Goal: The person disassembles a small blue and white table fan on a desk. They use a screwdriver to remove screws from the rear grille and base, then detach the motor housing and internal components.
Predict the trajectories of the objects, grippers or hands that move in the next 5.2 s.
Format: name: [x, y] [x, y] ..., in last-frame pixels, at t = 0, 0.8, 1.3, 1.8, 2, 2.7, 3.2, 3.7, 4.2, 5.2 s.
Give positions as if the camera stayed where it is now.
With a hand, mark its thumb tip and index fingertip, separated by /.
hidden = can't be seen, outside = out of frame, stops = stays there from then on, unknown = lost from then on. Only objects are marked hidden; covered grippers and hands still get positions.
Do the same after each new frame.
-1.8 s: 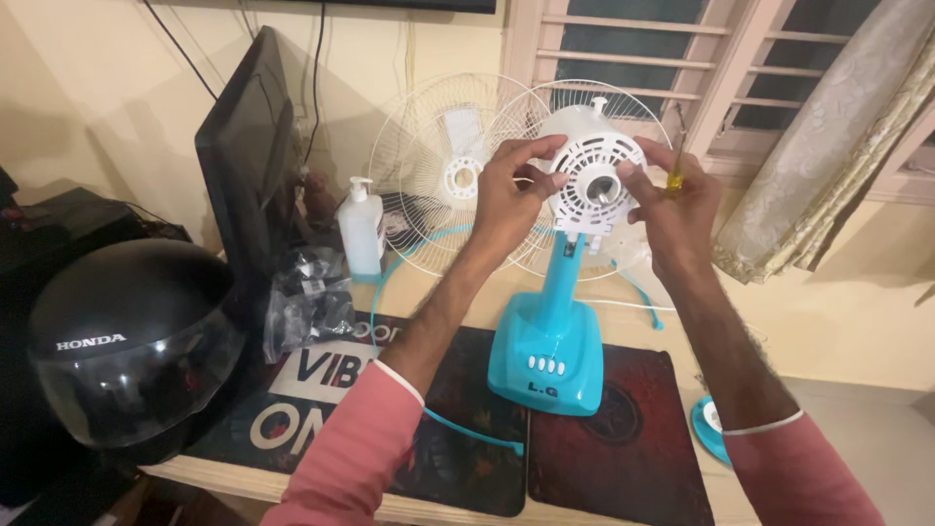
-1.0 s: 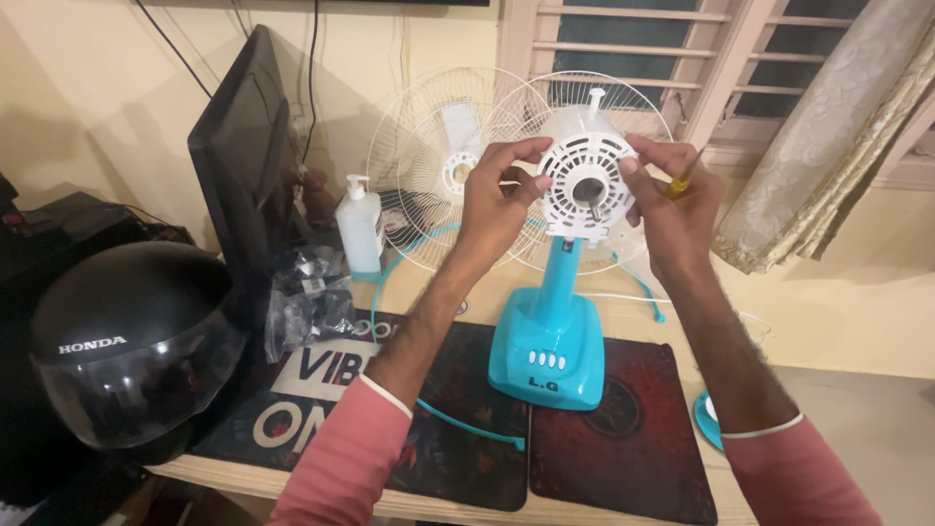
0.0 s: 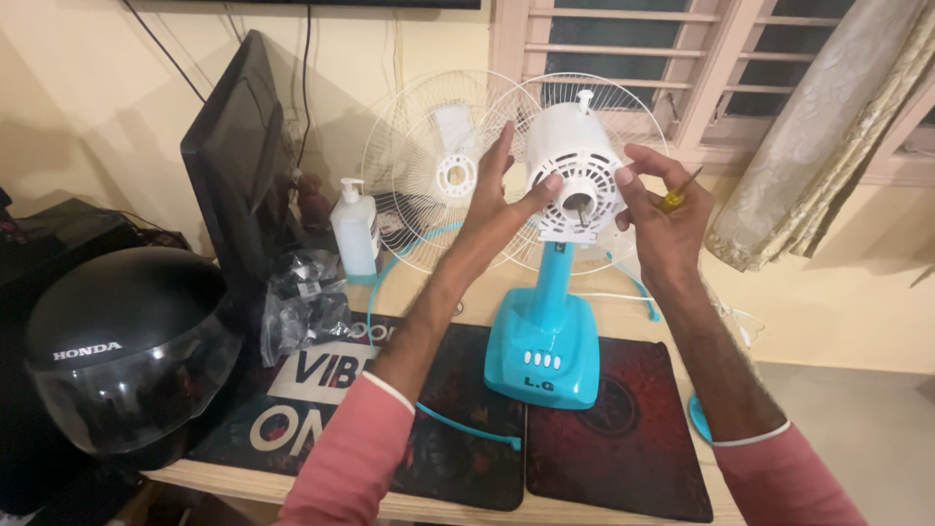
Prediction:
yellow-handled screwdriver: [678, 194] [670, 201] [682, 198] [690, 198] [690, 198] [689, 198] [692, 197] [670, 243] [662, 249] [648, 257]
left hand: [557, 181]/[508, 122] [561, 130]/[536, 129] [558, 128]/[537, 127] [555, 120]/[537, 123] [563, 119]/[538, 120] [561, 120]/[536, 119] [560, 121]/[535, 124] [538, 141]/[525, 142] [535, 245]/[538, 229] [553, 252]/[536, 233]
right hand: [621, 175]/[629, 154] [619, 174]/[622, 155] [619, 180]/[634, 152] [627, 178]/[636, 155] [627, 178]/[638, 155] [625, 179]/[634, 159] [625, 179]/[633, 161] [626, 217]/[606, 224] [609, 235]/[602, 218] [601, 238]/[599, 228]

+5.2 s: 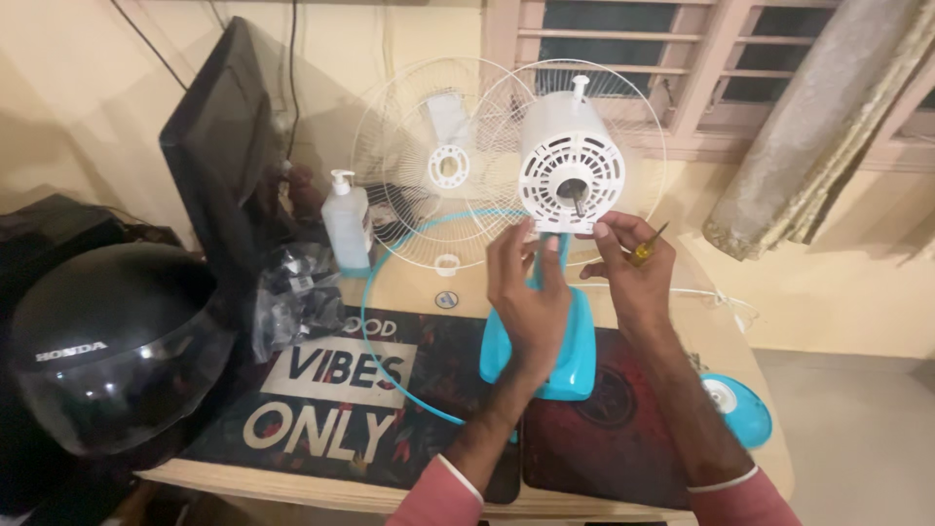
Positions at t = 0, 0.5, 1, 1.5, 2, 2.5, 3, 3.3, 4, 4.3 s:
yellow-handled screwdriver: [646, 247] [646, 244] [646, 239] [646, 239] [644, 239] [652, 236] [671, 174] [662, 169] [657, 149] [658, 151]
left hand: [549, 243]/[532, 224] [539, 183]/[520, 151] [551, 174]/[534, 147] [547, 168]/[538, 155] [544, 157]/[546, 148] [550, 191]/[533, 169] [546, 192]/[531, 180] [545, 193]/[531, 178] [543, 188]/[530, 152] [560, 173]/[537, 157]
right hand: [599, 228]/[596, 218] [598, 227]/[597, 218] [600, 224]/[598, 216] [604, 224]/[601, 214] [603, 226]/[599, 214] [609, 220]/[609, 207] [617, 173]/[624, 167] [612, 171]/[620, 165] [604, 165]/[612, 145] [603, 173]/[615, 158]

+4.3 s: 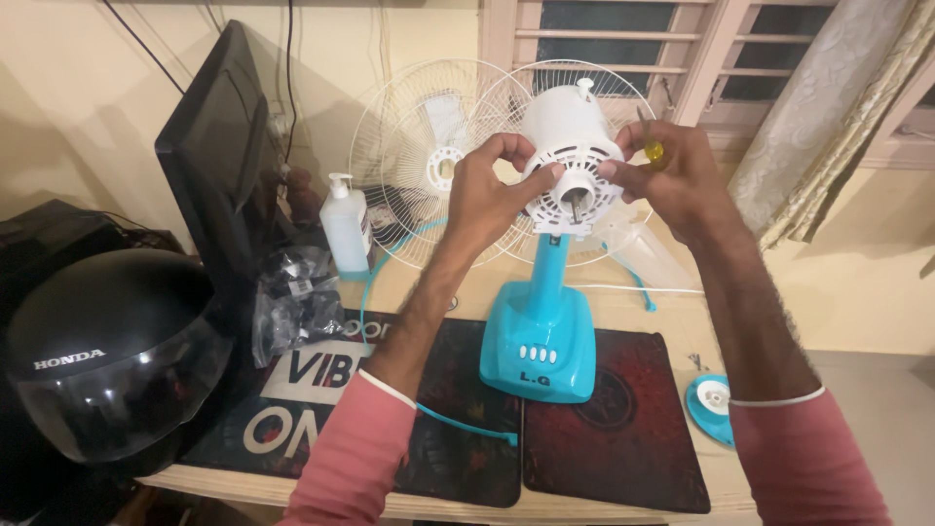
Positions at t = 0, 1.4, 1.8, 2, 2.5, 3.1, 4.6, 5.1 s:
yellow-handled screwdriver: [654, 149] [654, 142] [670, 143] [664, 167] [653, 214] [654, 196] [654, 185] [652, 147]
white fan motor housing: [571, 159] [579, 168] [575, 169] [568, 171] [573, 173] [572, 176] [579, 184] [585, 183]
left hand: [556, 173]/[533, 157] [602, 169]/[595, 136] [604, 166]/[597, 131] [590, 164]/[591, 133] [595, 162]/[597, 132] [590, 165]/[593, 133] [573, 179]/[598, 117] [594, 159]/[604, 128]
right hand: [600, 172]/[612, 157] [608, 172]/[618, 160] [614, 177]/[620, 159] [629, 174]/[631, 175] [632, 192]/[642, 196] [637, 175]/[646, 186] [610, 177]/[627, 157] [602, 172]/[615, 152]

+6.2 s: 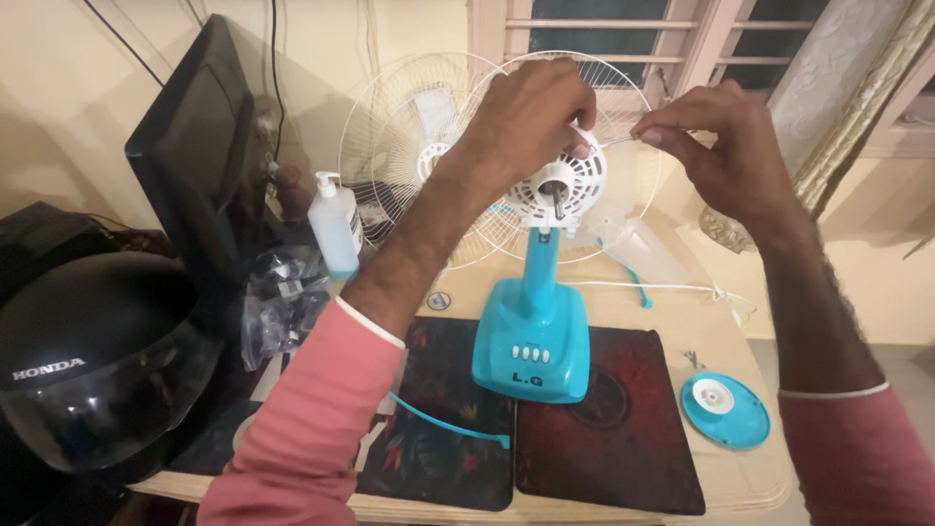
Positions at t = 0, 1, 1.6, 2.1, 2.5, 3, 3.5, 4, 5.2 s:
yellow-handled screwdriver: [637, 139] [633, 133] [623, 123] [617, 155] [632, 189] [579, 202] [580, 210] [587, 223] [597, 182]
left hand: [583, 150]/[576, 123] [582, 152]/[576, 118] [581, 145]/[580, 114] [577, 150]/[579, 116] [576, 158]/[582, 108] [571, 172]/[588, 107] [576, 171]/[579, 137] [572, 156]/[588, 131] [584, 183]/[594, 123]
right hand: [642, 138]/[642, 127] [642, 130]/[638, 126] [656, 114]/[630, 117] [618, 174]/[622, 159] [611, 177]/[609, 176] [563, 214]/[574, 190] [557, 221]/[574, 200] [553, 214]/[575, 201] [590, 186]/[574, 189]

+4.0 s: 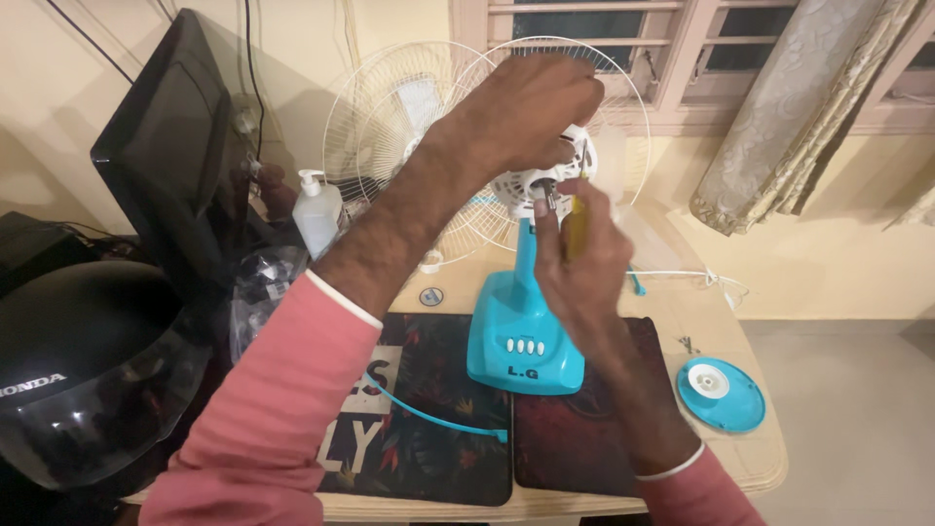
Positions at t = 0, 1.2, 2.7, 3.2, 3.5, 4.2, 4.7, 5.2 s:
yellow-handled screwdriver: [577, 212] [585, 169] [606, 141] [605, 146] [597, 153] [582, 49] [526, 50] [540, 71]
white fan motor housing: [545, 165] [551, 161] [540, 142] [538, 147] [538, 143] [541, 146] [537, 139] [534, 140]
left hand: [561, 143]/[576, 116] [574, 171]/[581, 108] [534, 157]/[507, 119] [524, 170]/[497, 150] [526, 170]/[495, 153] [516, 152]/[496, 131] [517, 164]/[494, 148] [517, 157]/[493, 134]
right hand: [542, 203]/[564, 189] [579, 173]/[563, 177] [563, 156]/[590, 129] [571, 158]/[592, 131] [570, 159]/[592, 130] [544, 100]/[593, 100] [545, 62]/[557, 66] [527, 102]/[531, 70]

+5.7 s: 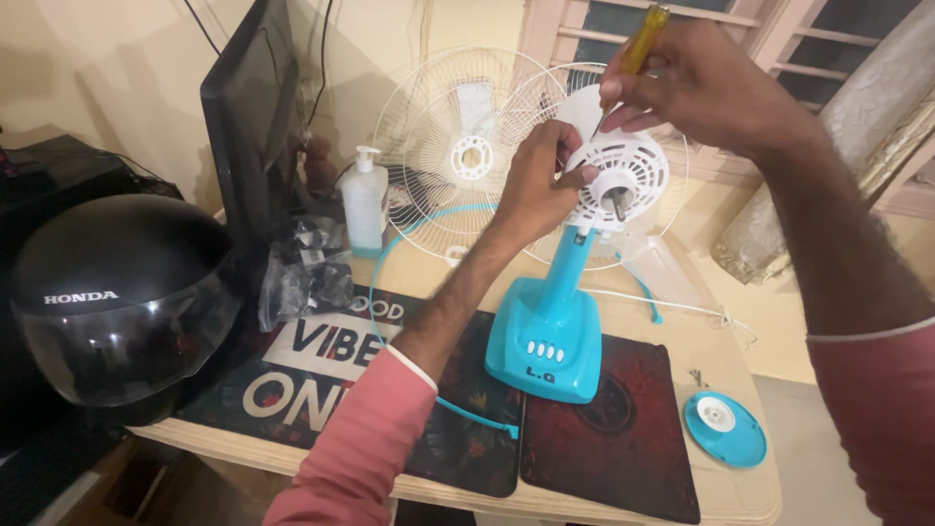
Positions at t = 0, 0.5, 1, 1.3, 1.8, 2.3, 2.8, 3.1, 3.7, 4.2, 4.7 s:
yellow-handled screwdriver: [628, 66] [610, 68] [592, 79] [578, 90] [598, 141] [607, 105] [623, 74] [603, 72] [576, 87] [581, 117] [624, 194]
right hand: [610, 88]/[609, 84] [595, 88]/[597, 88] [587, 101]/[592, 98] [580, 112]/[591, 103] [597, 157]/[586, 149] [602, 130]/[599, 124] [603, 100]/[612, 106] [587, 95]/[606, 107] [572, 115]/[589, 111] [574, 140]/[595, 135] [602, 186]/[603, 157]

